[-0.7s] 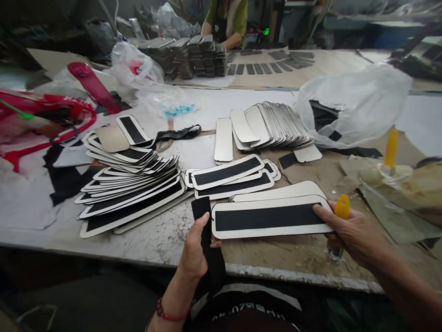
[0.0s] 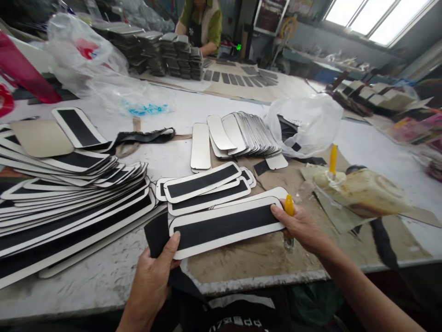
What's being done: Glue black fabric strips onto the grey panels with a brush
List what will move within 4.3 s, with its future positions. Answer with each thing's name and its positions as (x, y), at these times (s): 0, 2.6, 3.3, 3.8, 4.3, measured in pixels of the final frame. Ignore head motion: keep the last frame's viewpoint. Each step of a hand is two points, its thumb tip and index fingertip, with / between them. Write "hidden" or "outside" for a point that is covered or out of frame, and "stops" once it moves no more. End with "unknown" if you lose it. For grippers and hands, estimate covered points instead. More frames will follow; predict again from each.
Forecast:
yellow-handled glue brush: (289, 218) (357, 164) (410, 188) (258, 221) (290, 210)
bunch of black fabric strips: (160, 242) hidden (200, 226) (197, 234) (196, 232)
grey panel with black strip: (227, 226) (206, 180) stops
right hand: (272, 208)/(273, 215) (354, 158)/(351, 164) (403, 176)/(394, 185) (260, 213)/(254, 216) (286, 207)/(284, 208)

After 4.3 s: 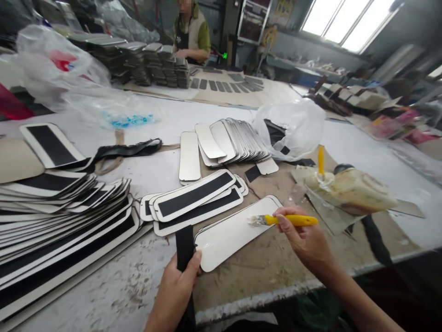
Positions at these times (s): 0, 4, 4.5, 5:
yellow-handled glue brush: (283, 220) hidden hidden (313, 237)
bunch of black fabric strips: (185, 254) hidden hidden (174, 258)

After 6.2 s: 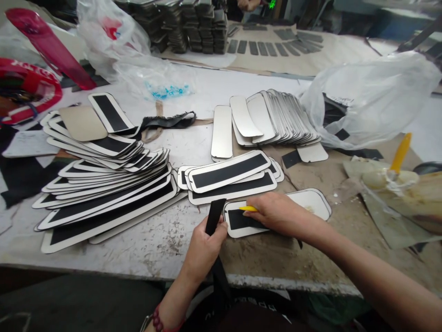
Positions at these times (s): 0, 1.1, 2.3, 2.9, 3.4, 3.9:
yellow-handled glue brush: (257, 211) (342, 207) (333, 205) (371, 226) (385, 240) (371, 240)
bunch of black fabric strips: (215, 223) (215, 218) (217, 216) (218, 223) (199, 228) (197, 231)
grey rounded panel: (280, 211) (280, 211) (280, 211) (289, 222) (292, 229) (280, 231)
black fabric strip: (266, 219) (264, 214) (266, 215) (285, 220) (288, 225) (275, 225)
left hand: (227, 221)/(225, 224) (236, 221)/(222, 228) (235, 221)/(221, 235) (234, 223)/(226, 227) (222, 226)/(213, 222) (221, 230)/(212, 229)
right hand: (248, 213)/(254, 215) (303, 200)/(310, 201) (328, 202)/(321, 205) (335, 203)/(339, 204) (357, 215)/(348, 209) (348, 216)/(335, 212)

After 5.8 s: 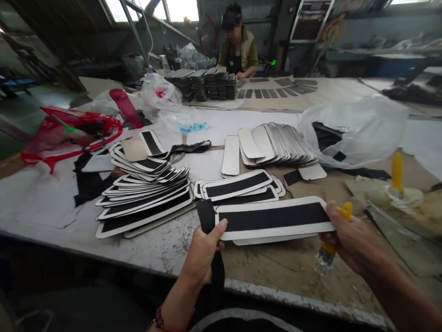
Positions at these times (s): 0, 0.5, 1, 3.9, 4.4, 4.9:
yellow-handled glue brush: (335, 235) (333, 228) (336, 227) outside (440, 232) outside
bunch of black fabric strips: (208, 226) (203, 217) (205, 217) hidden hidden (219, 224)
grey rounded panel: (274, 219) (256, 216) (260, 216) (237, 188) stops
black fabric strip: (274, 219) (256, 216) (260, 216) (237, 188) stops
left hand: (228, 219)/(224, 223) (224, 217)/(216, 213) (227, 217)/(219, 214) unknown
right hand: (325, 202)/(328, 222) (312, 206)/(318, 216) (315, 204)/(320, 215) (437, 211)/(433, 213) (429, 228)/(417, 222) outside

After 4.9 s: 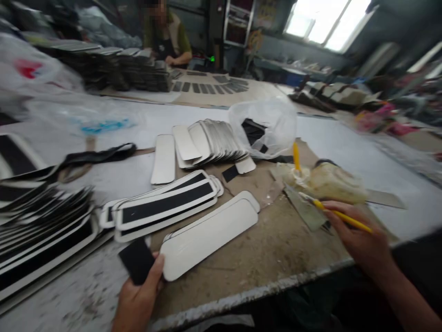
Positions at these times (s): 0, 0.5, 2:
yellow-handled glue brush: (335, 213) (205, 254) (263, 217)
left hand: (164, 259)/(162, 260) (155, 261)/(162, 270) (161, 264)/(164, 271)
right hand: (323, 213)/(319, 207) (203, 251)/(202, 249) (254, 216)/(253, 214)

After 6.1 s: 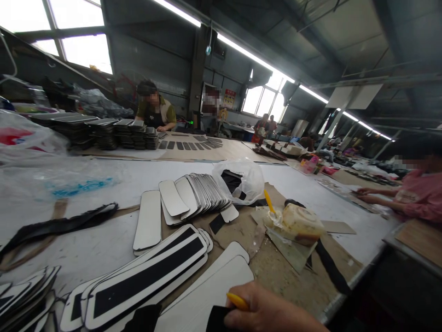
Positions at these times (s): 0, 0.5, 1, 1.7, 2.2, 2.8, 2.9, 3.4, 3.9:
yellow-handled glue brush: (239, 302) (197, 324) (186, 325) (231, 305) (267, 286) (261, 276) (260, 275) (266, 265) (273, 281)
grey rounded panel: (207, 300) (207, 300) (207, 300) (207, 300) (207, 300) (207, 300) (207, 300) (207, 300) (219, 321)
black fabric strip: (220, 319) outside outside outside (209, 326) (210, 325) (211, 325) (216, 324) (219, 321)
right hand: (231, 325)/(238, 325) outside outside (218, 321)/(228, 323) (243, 289)/(250, 290) (239, 283)/(245, 282) (238, 283)/(244, 281) (256, 265)/(263, 272) (253, 274)/(264, 287)

